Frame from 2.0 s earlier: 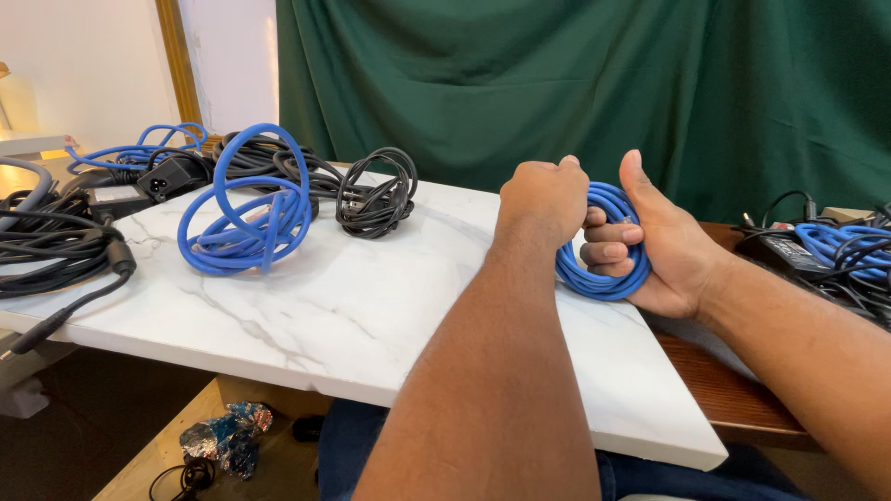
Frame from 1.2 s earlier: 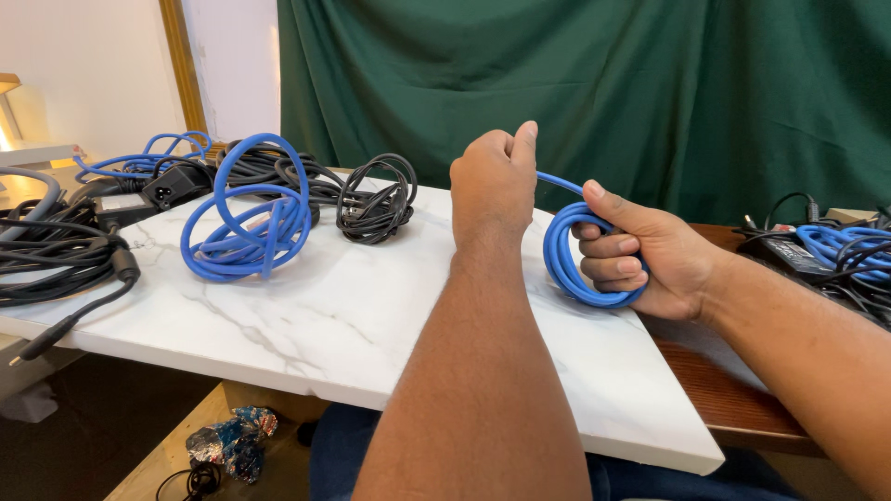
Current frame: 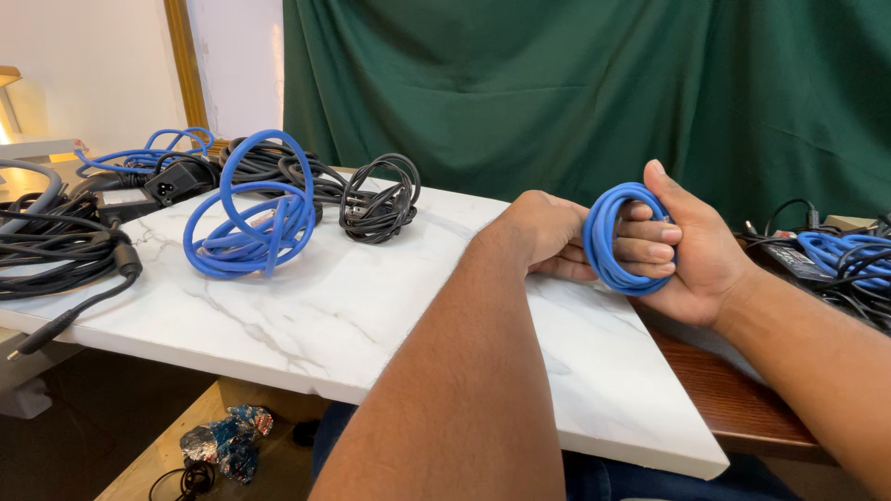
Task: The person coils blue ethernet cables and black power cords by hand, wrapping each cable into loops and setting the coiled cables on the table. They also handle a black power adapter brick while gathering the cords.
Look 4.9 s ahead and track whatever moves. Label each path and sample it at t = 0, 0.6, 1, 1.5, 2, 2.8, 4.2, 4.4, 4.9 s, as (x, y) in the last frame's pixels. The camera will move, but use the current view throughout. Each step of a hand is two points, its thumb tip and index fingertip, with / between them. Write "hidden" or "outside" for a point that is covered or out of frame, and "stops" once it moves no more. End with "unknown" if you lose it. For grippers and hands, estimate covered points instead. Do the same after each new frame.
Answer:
blue ethernet cable: (626, 239) (626, 253) (628, 256) (625, 260) (627, 257) (628, 256) (611, 262) (604, 259) (603, 265)
left hand: (599, 216)/(609, 235) (632, 228)/(608, 219) (623, 240)/(608, 212) (608, 250)/(604, 218) (601, 251)/(602, 229) (618, 183)/(609, 211) (617, 216)/(612, 226) (595, 218)/(585, 225) (606, 224)/(606, 224)
right hand: (659, 157)/(654, 215) (641, 177)/(641, 223) (645, 182)/(633, 225) (640, 206)/(643, 231) (656, 205)/(636, 229) (642, 178)/(632, 231) (623, 222)/(604, 234) (617, 221)/(601, 236) (612, 219)/(586, 236)

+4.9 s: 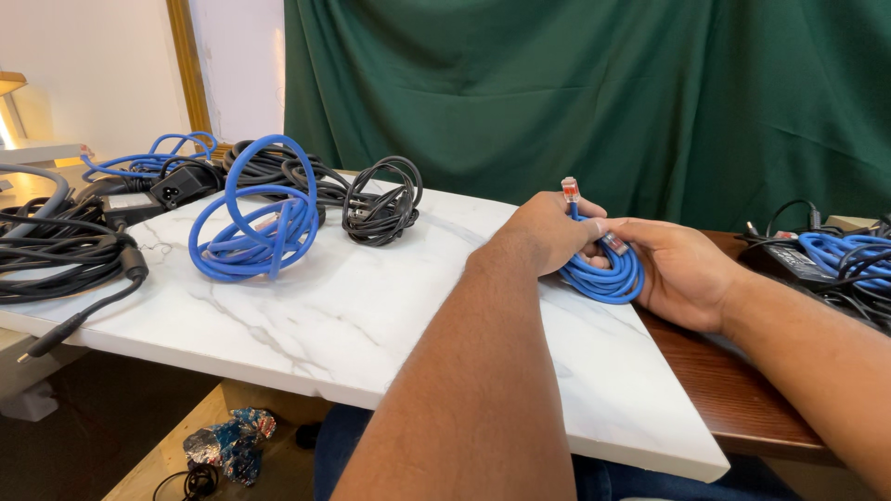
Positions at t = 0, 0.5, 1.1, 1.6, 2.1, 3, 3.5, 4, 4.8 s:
left hand: (605, 222)/(605, 222) (604, 241)/(598, 234) (625, 230)/(604, 232) (599, 209)/(584, 221) (592, 200)/(565, 217) (610, 217)/(581, 240) (615, 228)/(590, 252) (606, 240)/(595, 254) (590, 232)/(589, 242)
right hand: (611, 217)/(585, 235) (612, 216)/(596, 234) (626, 219)/(596, 239) (621, 215)/(599, 232) (614, 224)/(593, 238) (618, 226)/(603, 238) (625, 226)/(607, 242) (612, 224)/(610, 224) (610, 220)/(627, 216)

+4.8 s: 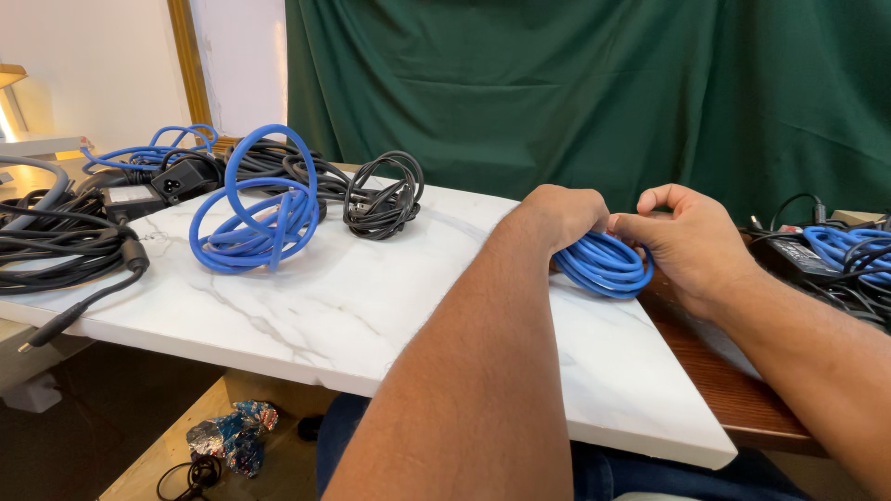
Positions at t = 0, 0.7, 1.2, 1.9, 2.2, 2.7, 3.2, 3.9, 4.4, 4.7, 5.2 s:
blue ethernet cable: (604, 263) (596, 257) (548, 238) (362, 190) stops
black power adapter with cord: (796, 256) (796, 256) (796, 256) (796, 256) (796, 256) (796, 256) (796, 256) (796, 256) (723, 276) stops
loose black cord: hidden hidden hidden hidden (691, 233) (691, 233) (691, 233) (652, 220) (656, 232) (650, 237) (664, 235)
left hand: (595, 226)/(594, 237) (571, 209)/(558, 208) (524, 192)/(466, 176) (542, 191)/(499, 190) (531, 182)/(501, 193) (477, 170)/(431, 189) (433, 163)/(404, 172) (631, 259)/(616, 241) (624, 254)/(630, 254) (621, 261)/(623, 257) (649, 274)/(630, 237)
right hand: (616, 215)/(632, 211) (610, 219)/(619, 221) (542, 237)/(567, 217) (550, 208)/(526, 215) (555, 206)/(532, 214) (554, 218)/(546, 211) (587, 217)/(580, 210) (647, 256)/(639, 246) (690, 244)/(710, 235) (685, 247)/(711, 244) (681, 244)/(711, 225)

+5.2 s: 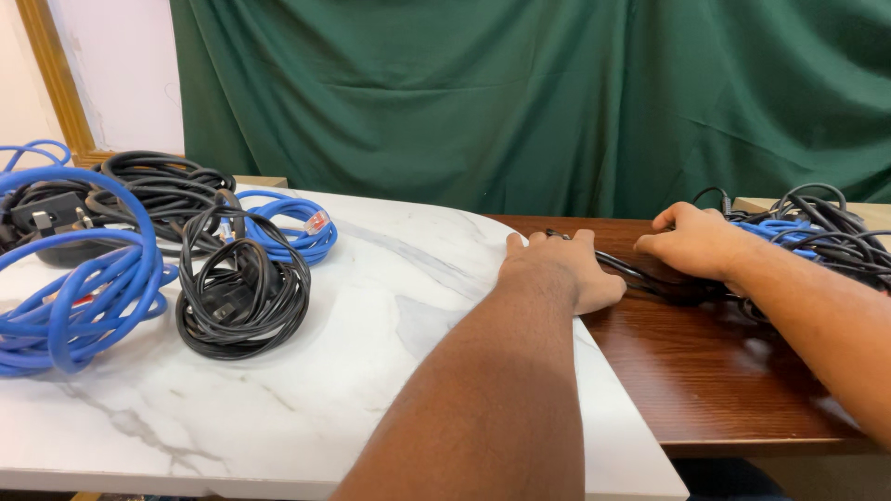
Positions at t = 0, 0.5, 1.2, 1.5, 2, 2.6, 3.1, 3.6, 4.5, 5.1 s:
black power adapter with cord: (678, 280) (681, 287) (692, 149) (627, 210) (618, 245) (647, 253) (635, 289) (634, 281) (672, 272) (656, 326)
left hand: (609, 288)/(586, 247) (617, 286)/(587, 277) (599, 196)/(561, 201) (577, 151)/(545, 177) (556, 231)/(530, 210) (410, 175)/(389, 195) (596, 207)/(546, 183) (584, 221)/(567, 223) (430, 192)/(426, 184) (542, 213)/(538, 244)
right hand: (634, 248)/(660, 225) (650, 260)/(656, 224) (728, 163)/(677, 132) (650, 155)/(593, 180) (612, 197)/(574, 218) (644, 187)/(589, 193) (623, 221)/(585, 241) (618, 204)/(578, 208) (671, 176)/(669, 200) (621, 233)/(598, 221)

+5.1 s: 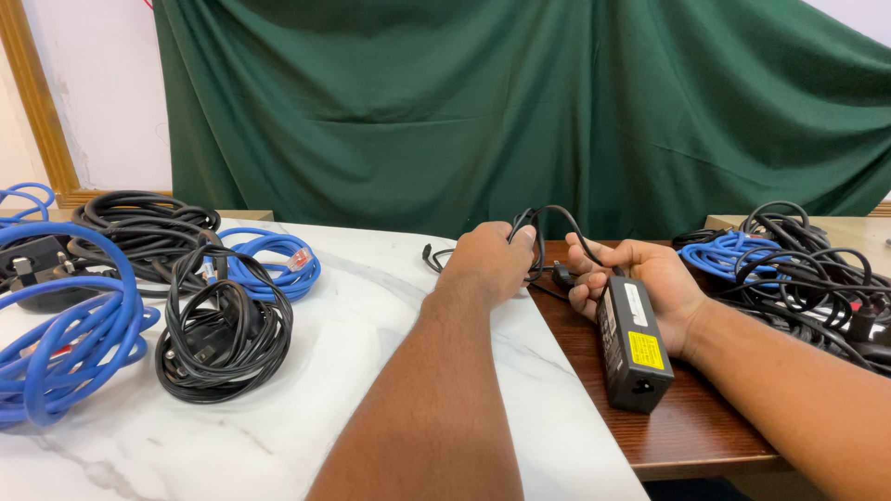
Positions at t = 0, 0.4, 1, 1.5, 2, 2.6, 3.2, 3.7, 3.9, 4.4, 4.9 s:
black power adapter with cord: (633, 341) (638, 370) (621, 315) (624, 345) (606, 331) (638, 322) (655, 324) (656, 324) (658, 327) (666, 340) (621, 229)
left hand: (524, 234)/(522, 263) (475, 212)/(483, 223) (322, 188)/(316, 199) (631, 223)/(614, 201) (633, 293)/(616, 279) (600, 230)/(611, 213) (581, 242)/(591, 257) (583, 238)/(591, 257) (582, 239)/(586, 255) (585, 241)/(578, 261) (592, 298)/(602, 295)
right hand: (600, 252)/(578, 240) (619, 218)/(631, 255) (705, 232)/(692, 250) (623, 204)/(623, 240) (633, 218)/(608, 229) (600, 234)/(584, 268) (610, 236)/(607, 264) (600, 231)/(605, 264) (601, 237)/(609, 264) (601, 246)/(626, 256) (629, 162)/(607, 145)

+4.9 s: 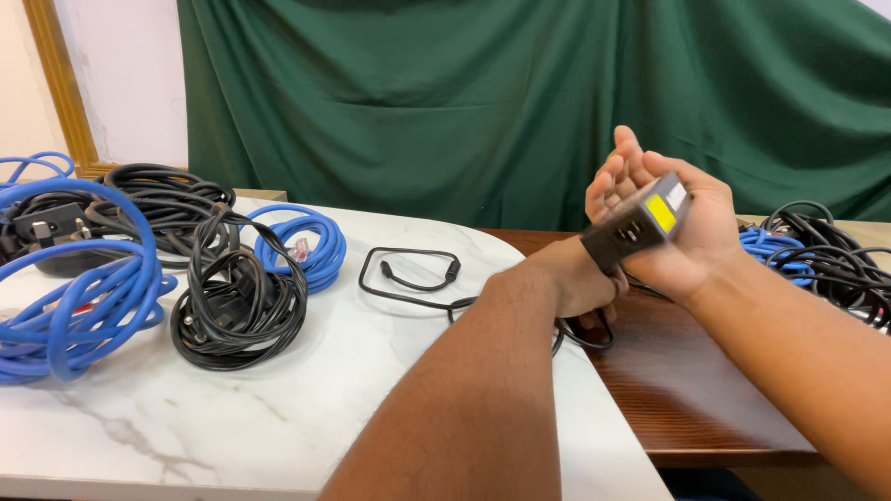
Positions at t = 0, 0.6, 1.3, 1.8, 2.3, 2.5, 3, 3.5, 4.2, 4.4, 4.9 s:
black power adapter with cord: (638, 224) (611, 243) (620, 287) (633, 317) (626, 310) (620, 327) (631, 318) (702, 284) (621, 257) (609, 266) (663, 358)
left hand: (605, 292)/(614, 290) (613, 320)/(611, 326) (537, 202)/(553, 212) (497, 205)/(504, 218) (576, 236)/(541, 182) (636, 253)/(642, 217) (620, 199)/(590, 230) (594, 206)/(581, 239) (602, 255)/(616, 255) (571, 210)/(601, 211) (548, 212)/(563, 211)
right hand: (650, 157)/(628, 138) (675, 209)/(643, 212) (660, 201)/(632, 225) (607, 218)/(590, 256) (599, 216)/(604, 248) (618, 224)/(594, 237) (622, 198)/(599, 256) (643, 161)/(670, 181) (666, 195)/(635, 204) (644, 202)/(620, 219) (577, 205)/(584, 293)

